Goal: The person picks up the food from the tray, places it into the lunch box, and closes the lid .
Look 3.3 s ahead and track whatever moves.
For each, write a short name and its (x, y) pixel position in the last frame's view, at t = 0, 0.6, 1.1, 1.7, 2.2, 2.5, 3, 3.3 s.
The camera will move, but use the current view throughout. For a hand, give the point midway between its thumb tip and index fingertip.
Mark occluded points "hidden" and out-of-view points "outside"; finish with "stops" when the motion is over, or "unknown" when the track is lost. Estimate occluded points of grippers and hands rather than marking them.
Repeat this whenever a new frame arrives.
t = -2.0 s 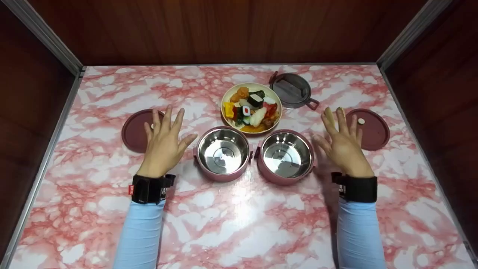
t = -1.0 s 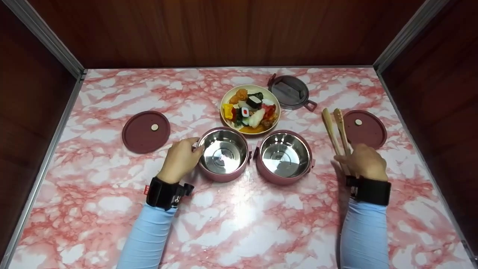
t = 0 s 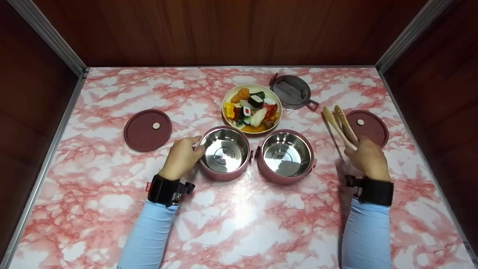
cream serving tongs: (347, 136) (327, 128) (311, 113) (286, 96) (273, 94) (281, 93) (297, 86) (300, 82)
shrimp sushi with red tail: (258, 117) (258, 117) (258, 117) (258, 117) (258, 116) (257, 115) (254, 107) (254, 97)
right hand: (354, 145) (336, 137) (320, 115) (301, 92) (286, 89) (296, 91) (309, 86) (313, 81)

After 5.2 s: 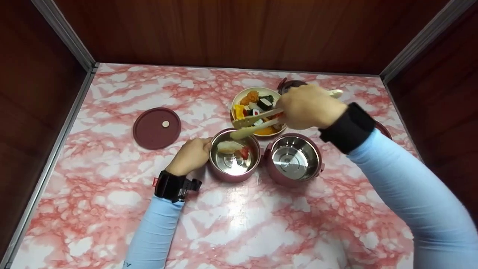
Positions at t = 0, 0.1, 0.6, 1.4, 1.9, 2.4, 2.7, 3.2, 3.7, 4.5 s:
cream serving tongs: (279, 116) (285, 113) (328, 121) (343, 126) (338, 129) (331, 127) (321, 126) (306, 113) stops
right hand: (289, 119) (294, 117) (340, 125) (355, 134) (351, 133) (341, 137) (334, 135) (319, 117) (311, 113) (312, 115)

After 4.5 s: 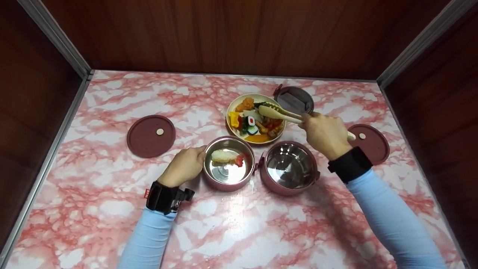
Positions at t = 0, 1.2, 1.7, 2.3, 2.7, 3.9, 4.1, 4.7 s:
cream serving tongs: (299, 119) (278, 154) (264, 164) (270, 161) (267, 164) (274, 147) (283, 134) (303, 123)
large square sushi roll with red center: (263, 110) (224, 155) (215, 171) (220, 171) (218, 168) (216, 164) stops
right hand: (307, 123) (293, 153) (276, 166) (286, 167) (281, 169) (288, 149) (298, 138) (308, 123)

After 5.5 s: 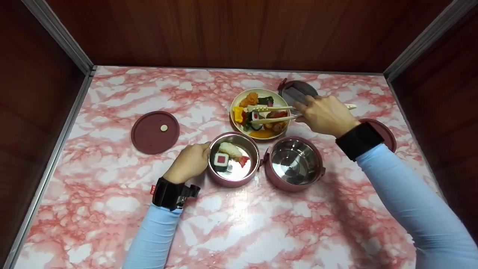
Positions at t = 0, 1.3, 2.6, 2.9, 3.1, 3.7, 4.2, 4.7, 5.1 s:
cream serving tongs: (296, 113) (287, 144) (275, 151) (269, 155) (269, 156) (281, 142) (308, 119) (308, 110) (294, 109)
small sushi roll with red center: (255, 116) (239, 154) (230, 174) (229, 173) stops
right hand: (300, 111) (295, 144) (292, 149) (288, 151) (287, 153) (287, 144) (313, 117) (313, 111) (300, 112)

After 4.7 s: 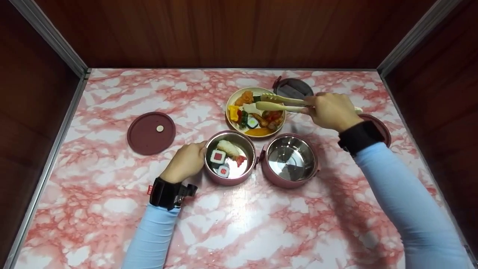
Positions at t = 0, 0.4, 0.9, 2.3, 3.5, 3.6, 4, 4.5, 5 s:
cream serving tongs: (302, 106) (289, 106) (287, 107) (284, 135) (270, 132) (269, 133) (269, 136) (288, 108) (293, 112)
pale white dumpling: (251, 108) (251, 108) (249, 107) (234, 156) (238, 171) stops
right hand: (307, 108) (294, 109) (292, 108) (290, 133) (274, 129) (274, 129) (273, 133) (289, 106) (297, 108)

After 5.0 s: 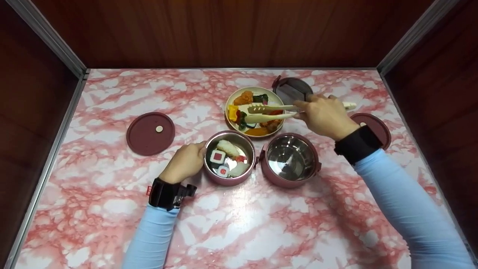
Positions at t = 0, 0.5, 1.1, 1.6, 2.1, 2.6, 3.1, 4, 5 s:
cream serving tongs: (293, 111) (290, 119) (297, 114) (298, 119) (276, 150) (275, 161) (275, 165) (275, 161) (311, 130)
small sushi roll with green center: (251, 123) (251, 122) (255, 119) (246, 122) (230, 156) (229, 160) stops
right hand: (297, 108) (293, 116) (301, 111) (302, 115) (282, 147) (281, 157) (284, 161) (281, 158) (321, 131)

